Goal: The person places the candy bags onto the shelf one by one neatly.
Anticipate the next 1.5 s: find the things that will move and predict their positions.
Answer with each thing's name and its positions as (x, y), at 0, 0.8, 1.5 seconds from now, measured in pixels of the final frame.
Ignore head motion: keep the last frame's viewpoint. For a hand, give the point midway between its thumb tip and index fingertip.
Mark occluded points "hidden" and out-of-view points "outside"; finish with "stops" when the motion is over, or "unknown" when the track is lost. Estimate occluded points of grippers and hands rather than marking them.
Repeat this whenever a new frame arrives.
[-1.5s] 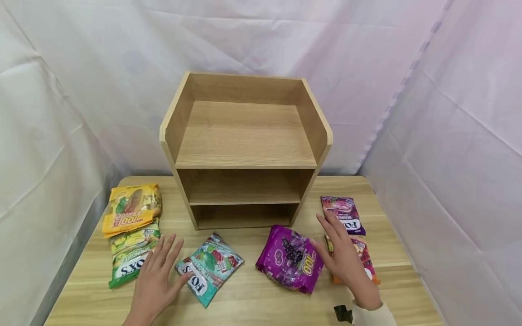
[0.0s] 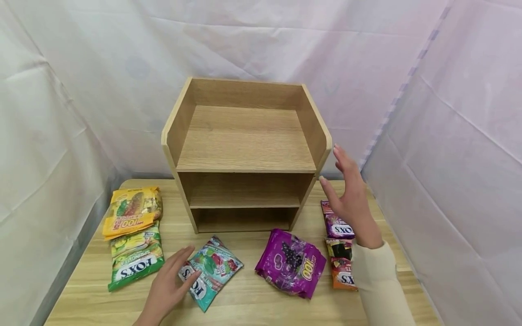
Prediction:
right hand: (330, 166) (322, 140) (321, 138)

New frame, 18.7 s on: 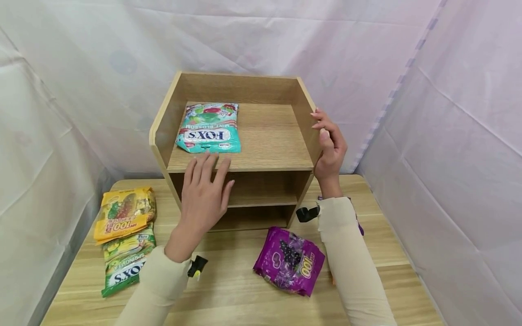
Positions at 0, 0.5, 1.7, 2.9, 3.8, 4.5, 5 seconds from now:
green and yellow Fox's candy bag: (129, 259) (129, 259) (131, 258) (147, 261) (159, 263) (169, 266) (171, 266)
left hand: (229, 169) (215, 200) (134, 246) (160, 251) (172, 254) (184, 258) (178, 257)

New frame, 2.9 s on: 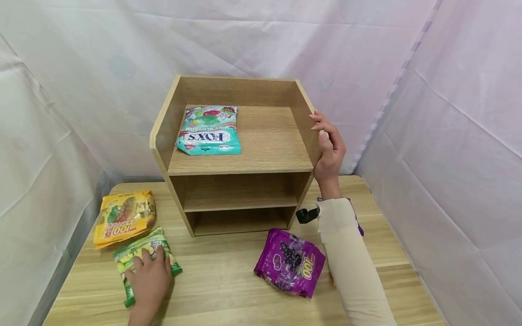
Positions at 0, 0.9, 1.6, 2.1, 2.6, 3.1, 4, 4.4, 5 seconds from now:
green and yellow Fox's candy bag: (147, 265) (160, 267) (169, 270) (171, 270) (178, 271) (187, 274) (204, 274) (212, 272) (216, 272)
left hand: (160, 255) (172, 258) (184, 262) (178, 260) (185, 263) (195, 267) (215, 269) (223, 269) (218, 266)

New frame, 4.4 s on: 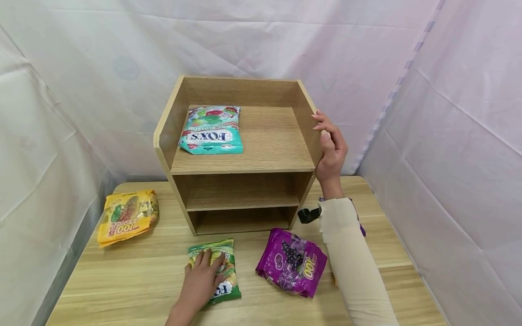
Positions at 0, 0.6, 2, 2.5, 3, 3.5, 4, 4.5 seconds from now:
green and yellow Fox's candy bag: (214, 271) (218, 271) (222, 270) (222, 270) (222, 270) (224, 270) stops
left hand: (225, 268) (220, 265) (208, 268) (207, 271) (207, 270) (208, 267) (212, 266) (215, 264)

